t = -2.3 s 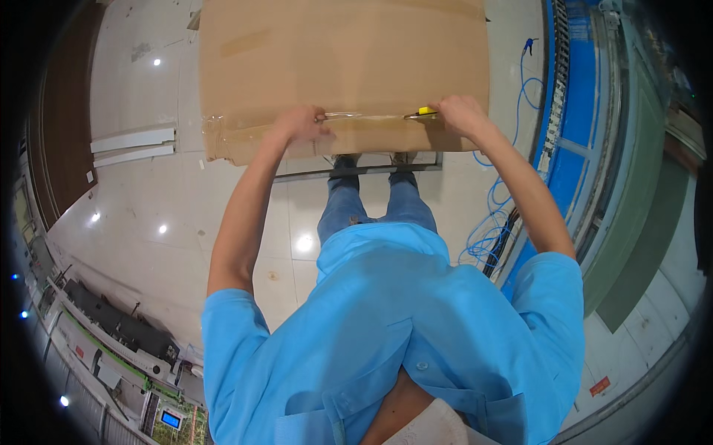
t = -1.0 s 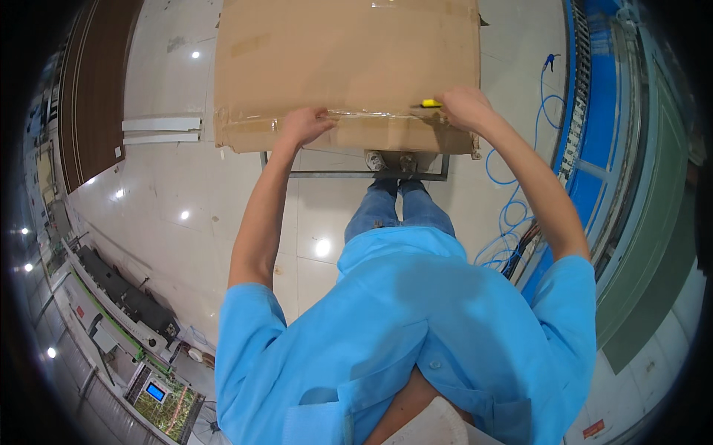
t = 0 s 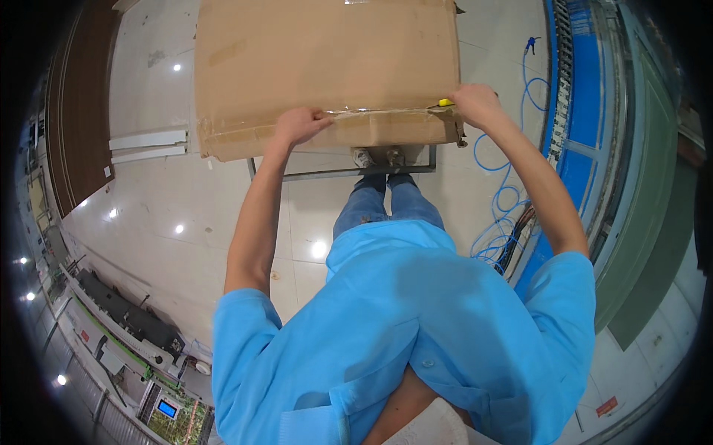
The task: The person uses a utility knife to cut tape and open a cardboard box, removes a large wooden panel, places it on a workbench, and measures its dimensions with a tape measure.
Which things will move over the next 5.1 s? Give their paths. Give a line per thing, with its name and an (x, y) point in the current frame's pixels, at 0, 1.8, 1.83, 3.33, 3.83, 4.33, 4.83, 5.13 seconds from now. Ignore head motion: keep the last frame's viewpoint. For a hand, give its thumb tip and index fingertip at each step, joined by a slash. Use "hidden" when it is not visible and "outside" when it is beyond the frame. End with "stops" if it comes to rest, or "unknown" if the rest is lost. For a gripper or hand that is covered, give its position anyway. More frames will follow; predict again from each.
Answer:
yellow utility knife: (446, 102) (474, 126) (474, 123) (495, 160) (544, 123) (465, 110) (450, 111) (464, 64)
large flat cardboard box: (329, 69) (329, 69) (329, 69) (329, 69) (323, 54) (343, 73) (348, 67) (348, 67)
left hand: (332, 124)/(323, 120) (393, 141)/(385, 123) (392, 141)/(383, 123) (427, 149)/(421, 131) (421, 142)/(408, 143) (386, 114)/(388, 117) (394, 73)/(401, 78) (406, 121)/(404, 137)
right hand: (463, 106)/(454, 100) (483, 139)/(481, 133) (478, 137)/(477, 132) (496, 168)/(498, 159) (543, 132)/(542, 123) (478, 111)/(467, 103) (466, 104)/(456, 103) (477, 62)/(466, 57)

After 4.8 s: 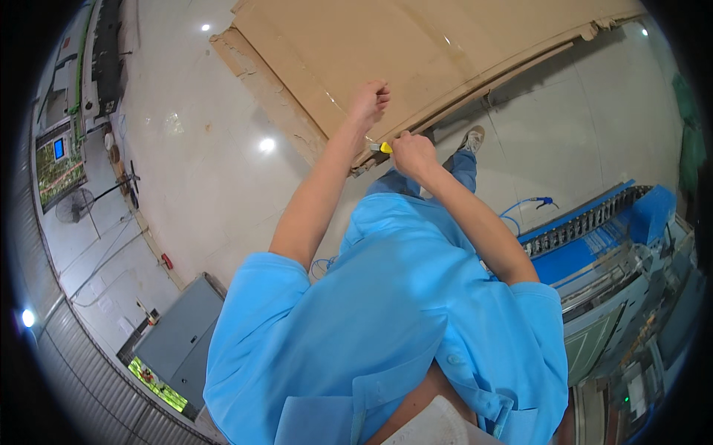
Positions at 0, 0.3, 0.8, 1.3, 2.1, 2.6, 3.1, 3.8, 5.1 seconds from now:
yellow utility knife: (385, 147) (434, 131) (473, 89) (530, 82) (605, 77) (603, 31) (623, 28) hidden hidden
large flat cardboard box: (390, 56) (390, 56) (390, 56) (404, 34) outside outside outside outside outside
left hand: (380, 83)/(381, 90) (356, 120)/(345, 128) (321, 112)/(327, 118) (380, 104)/(395, 111) (459, 36)/(469, 35) (475, 24)/(480, 22) outside outside outside
right hand: (401, 155)/(398, 147) (445, 141)/(445, 130) (484, 96)/(482, 88) (537, 93)/(535, 81) (606, 84)/(606, 79) (608, 38)/(605, 31) (624, 33)/(622, 30) unknown

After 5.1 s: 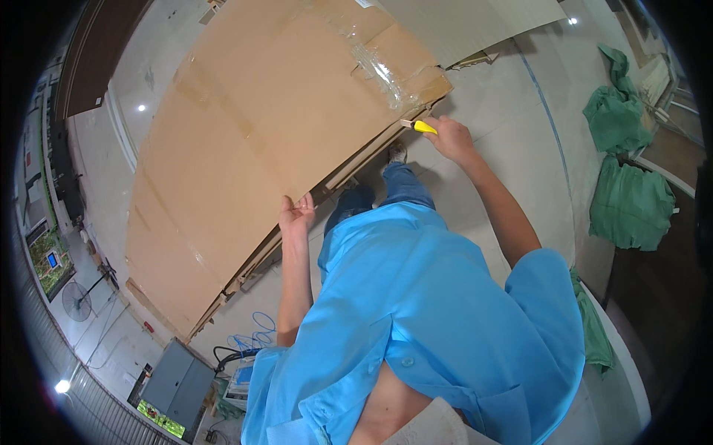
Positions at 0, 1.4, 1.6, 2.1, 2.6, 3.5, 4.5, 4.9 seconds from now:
yellow utility knife: (423, 127) (375, 43) (373, 11) (465, 141) (415, 146) (366, 81) (425, 136) (417, 132)
large flat cardboard box: (256, 145) (239, 137) (251, 144) (261, 118) (256, 127) (247, 149) (269, 108) (265, 111)
left hand: (282, 196)/(291, 188) (278, 204)/(286, 197) (274, 208)/(283, 201) (265, 207)/(277, 199) (260, 200)/(274, 193) (282, 202)/(299, 198) (383, 84)/(385, 88) (385, 84)/(384, 89)
right hand: (428, 135)/(427, 122) (377, 49)/(382, 56) (376, 20)/(376, 22) (464, 134)/(460, 140) (414, 136)/(409, 139) (367, 90)/(369, 71) (424, 142)/(429, 131) (417, 142)/(418, 123)

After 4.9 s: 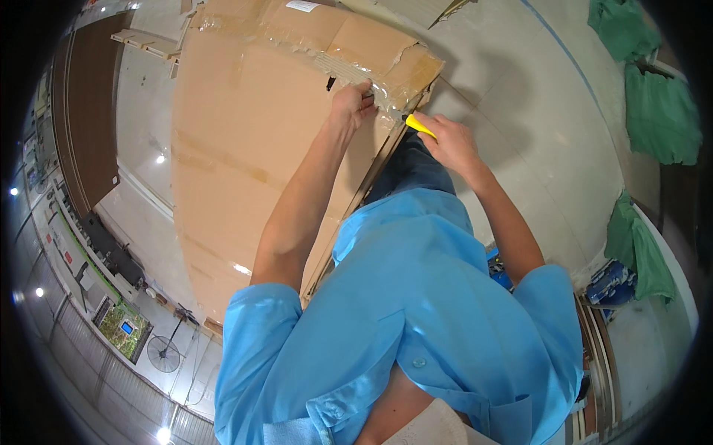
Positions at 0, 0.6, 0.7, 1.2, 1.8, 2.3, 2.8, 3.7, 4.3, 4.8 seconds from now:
yellow utility knife: (419, 126) (474, 120) (507, 130) (516, 113) (583, 30) outside (243, 39) (194, 26) (197, 33) (215, 30)
large flat cardboard box: (265, 156) (262, 155) (263, 153) (262, 160) (270, 172) (250, 159) (267, 130) (246, 103) (237, 93) (231, 106)
left hand: (369, 80)/(371, 84) (369, 74)/(368, 80) (372, 67)/(370, 73) (308, 55)/(317, 53) (289, 70)/(296, 68) (276, 53)/(282, 51) (283, 36)/(292, 35) (259, 35)/(270, 36) (253, 23)/(266, 28) (237, 22)/(248, 31)
right hand: (423, 136)/(417, 116) (472, 129)/(478, 113) (504, 134)/(508, 119) (515, 119)/(518, 107) (582, 36)/(578, 25) outside (239, 26)/(239, 33) (191, 23)/(195, 30) (194, 33)/(198, 36) (210, 21)/(215, 26)

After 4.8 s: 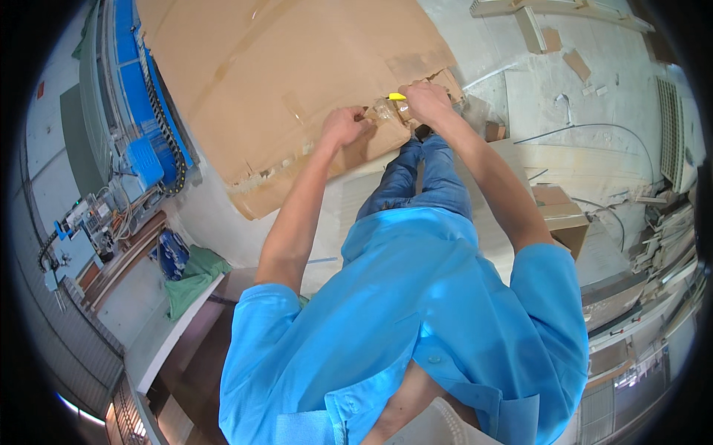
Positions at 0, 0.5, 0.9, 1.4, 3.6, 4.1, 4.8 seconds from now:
yellow utility knife: (398, 97) (405, 106) (437, 118) (438, 129) (447, 18) (301, 84) (456, 21)
large flat cardboard box: (284, 78) (282, 70) (283, 73) (309, 87) (323, 109) (294, 49) (282, 40)
left hand: (373, 124)/(362, 120) (374, 115)/(375, 112) (377, 117)/(377, 115) (407, 162)/(402, 160) (398, 192)/(394, 185) (382, 190)/(380, 182) (356, 184)/(359, 179)
right hand: (414, 101)/(408, 97) (411, 115)/(409, 106) (434, 126)/(434, 119) (439, 132)/(440, 127) (418, 19)/(422, 19) (313, 90)/(314, 79) (446, 32)/(451, 35)

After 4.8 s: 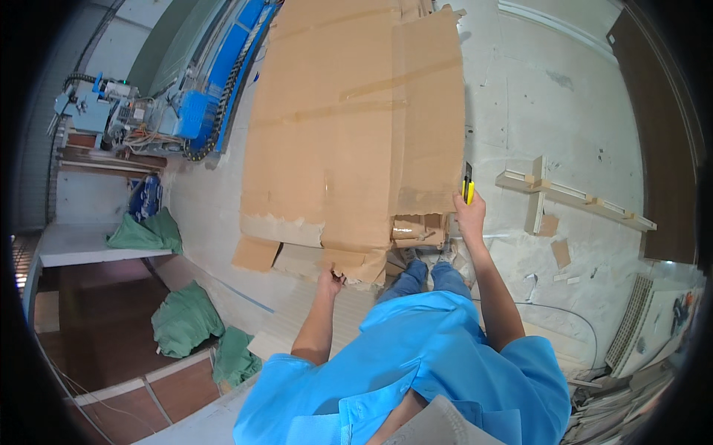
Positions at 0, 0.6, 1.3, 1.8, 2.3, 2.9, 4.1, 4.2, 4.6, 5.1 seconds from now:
yellow utility knife: (468, 187) (492, 192) (380, 156) (413, 173) (561, 271) (566, 266) (550, 219) (510, 200) (313, 211) (328, 229)
large flat cardboard box: (354, 128) (349, 158) (316, 139) (350, 130) (402, 133) (423, 147) (423, 157) (420, 154) (347, 199) (336, 202)
left hand: (331, 261)/(335, 259) (334, 271)/(336, 270) (412, 261)/(410, 256) (430, 273)/(430, 264) (392, 243)/(388, 238) (369, 266)/(366, 257) (352, 270)/(347, 260) (334, 259)/(329, 250) (281, 276)/(276, 269) (290, 230)/(277, 216)
right hand: (456, 192)/(459, 195) (480, 200)/(483, 201) (360, 179)/(368, 153) (388, 176)/(406, 179) (549, 242)/(552, 245) (564, 245)/(562, 251) (535, 219)/(535, 221) (493, 200)/(496, 200) (308, 219)/(313, 221) (321, 231)/(329, 231)

